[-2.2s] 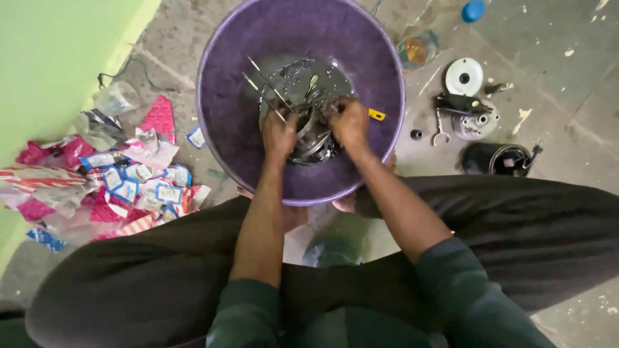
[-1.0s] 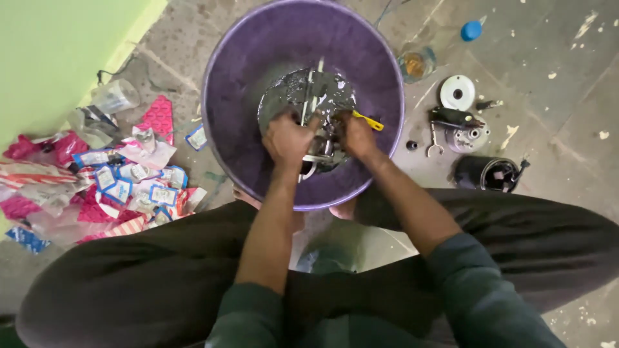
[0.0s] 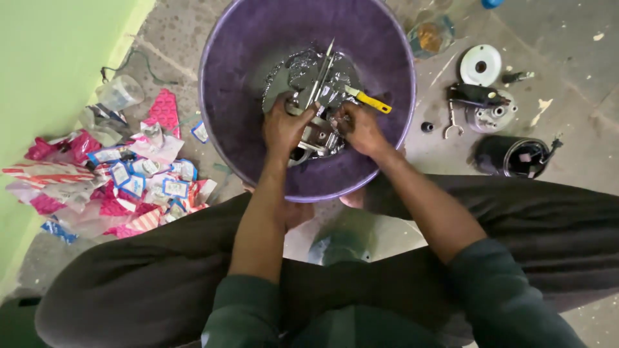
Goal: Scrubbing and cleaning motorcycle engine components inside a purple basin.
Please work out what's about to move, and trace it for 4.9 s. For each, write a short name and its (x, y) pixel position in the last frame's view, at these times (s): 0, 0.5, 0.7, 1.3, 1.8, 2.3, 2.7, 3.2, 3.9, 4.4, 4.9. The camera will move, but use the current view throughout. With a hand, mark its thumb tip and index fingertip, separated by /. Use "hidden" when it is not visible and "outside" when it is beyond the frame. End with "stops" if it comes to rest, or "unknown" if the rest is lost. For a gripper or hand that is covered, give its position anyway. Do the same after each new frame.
left hand: (317, 107)/(290, 92) (319, 110)/(292, 96) (319, 109)/(292, 96) (322, 104)/(293, 95) (322, 110)/(295, 100) (322, 108)/(294, 96) (320, 110)/(293, 96) (309, 105)/(292, 102) (331, 116)/(285, 93) (318, 138)/(277, 89) (321, 136)/(281, 93)
right hand: (338, 120)/(339, 117) (340, 123)/(340, 119) (339, 124)/(338, 114) (338, 122)/(337, 114) (346, 125)/(340, 118) (338, 125)/(335, 116) (341, 125)/(338, 117) (337, 126)/(333, 119) (348, 129)/(342, 120) (337, 127)/(337, 124) (339, 128)/(341, 122)

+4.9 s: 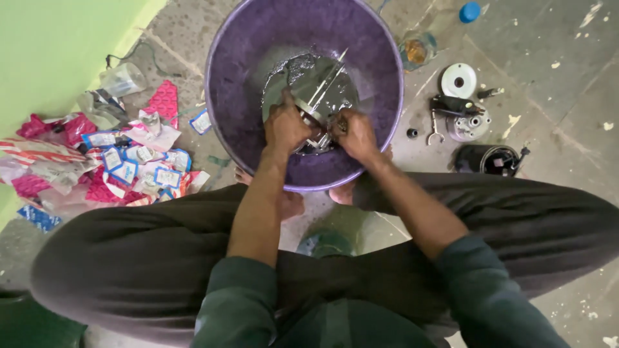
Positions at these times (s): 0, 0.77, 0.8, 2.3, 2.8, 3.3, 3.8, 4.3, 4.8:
small dark scrubbing pad: (339, 126) (342, 126) (343, 125) (340, 127) (335, 129) (338, 130) (342, 122) (348, 107) (340, 118)
right hand: (336, 125)/(339, 120) (336, 127)/(335, 119) (336, 126)/(336, 118) (335, 129)/(336, 123) (343, 138)/(336, 131) (345, 133)/(334, 124) (338, 127)/(341, 117) (356, 113)/(348, 101) (345, 126)/(334, 116)

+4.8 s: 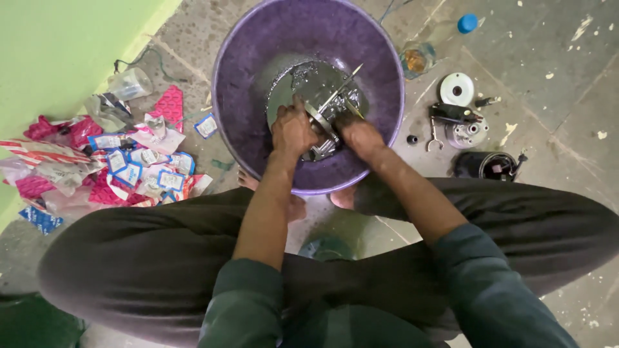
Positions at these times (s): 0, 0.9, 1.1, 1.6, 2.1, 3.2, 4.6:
metal motor housing with two long bolts: (321, 130) (318, 131) (320, 130) (321, 131) (321, 129) (299, 134) (305, 136)
small dark scrubbing pad: (341, 123) (340, 138) (339, 129) (340, 134) (339, 129) (312, 122) (316, 120)
left hand: (322, 138)/(294, 96) (317, 131)/(296, 90) (320, 134)/(293, 89) (319, 131)/(296, 89) (324, 132)/(296, 91) (310, 101)/(274, 99) (311, 103)/(270, 114)
right hand: (346, 130)/(336, 120) (340, 138)/(334, 130) (336, 129)/(336, 124) (337, 132)/(335, 126) (340, 129)/(337, 122) (312, 131)/(312, 121) (315, 122)/(315, 114)

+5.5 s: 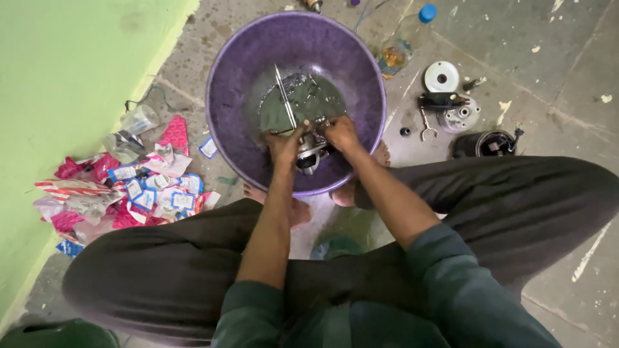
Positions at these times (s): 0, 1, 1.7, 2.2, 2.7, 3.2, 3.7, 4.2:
metal motor housing with two long bolts: (307, 147) (301, 143) (298, 141) stops
small dark scrubbing pad: (324, 128) (334, 144) (321, 134) (326, 133) (325, 131) (327, 135) stops
left hand: (306, 123)/(273, 128) (299, 123)/(262, 118) (308, 126)/(270, 123) (307, 123)/(267, 120) (308, 120)/(269, 116) (313, 124)/(271, 118) stops
right hand: (321, 128)/(323, 126) (328, 143)/(332, 138) (316, 135)/(322, 138) (320, 134)/(323, 131) (320, 129)/(332, 124) (321, 136)/(328, 139) (330, 141)/(333, 137) (323, 138)/(331, 132)

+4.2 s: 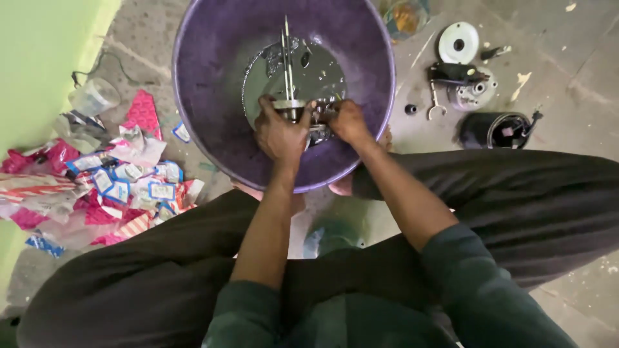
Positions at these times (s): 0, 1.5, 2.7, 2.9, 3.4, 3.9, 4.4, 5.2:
left hand: (315, 104)/(272, 97) (315, 105)/(269, 96) (315, 106)/(273, 100) (314, 105)/(270, 96) (315, 104)/(270, 95) (314, 103)/(268, 95) (315, 103)/(272, 97) (300, 98)/(258, 89)
right hand: (324, 115)/(333, 107) (321, 104)/(333, 96) (326, 115)/(331, 102) (326, 118)/(329, 106) (327, 115)/(330, 104) (324, 111)/(329, 101) (322, 109)/(331, 98) (337, 110)/(337, 99)

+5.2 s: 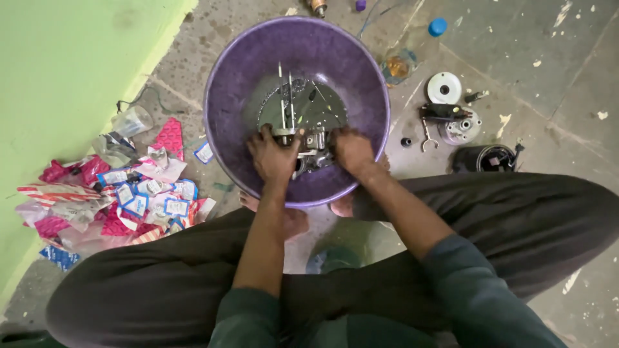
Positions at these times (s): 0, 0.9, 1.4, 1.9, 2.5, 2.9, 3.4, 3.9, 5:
small dark scrubbing pad: (335, 141) (311, 132) (311, 132) (317, 130) (324, 150) (320, 130) (315, 130) (309, 135) (313, 131)
left hand: (303, 133)/(266, 125) (298, 129)/(277, 132) (298, 129)/(281, 136) (298, 127)/(280, 138) (294, 129)/(277, 133) (293, 130)/(277, 131) (298, 130)/(279, 131) (296, 130)/(278, 141) (294, 132)/(278, 137)
right hand: (336, 146)/(336, 136) (310, 134)/(313, 122) (313, 133)/(314, 125) (321, 129)/(326, 126) (328, 161)/(322, 154) (318, 133)/(323, 124) (313, 130)/(320, 122) (311, 137)/(312, 130) (314, 129)/(321, 125)

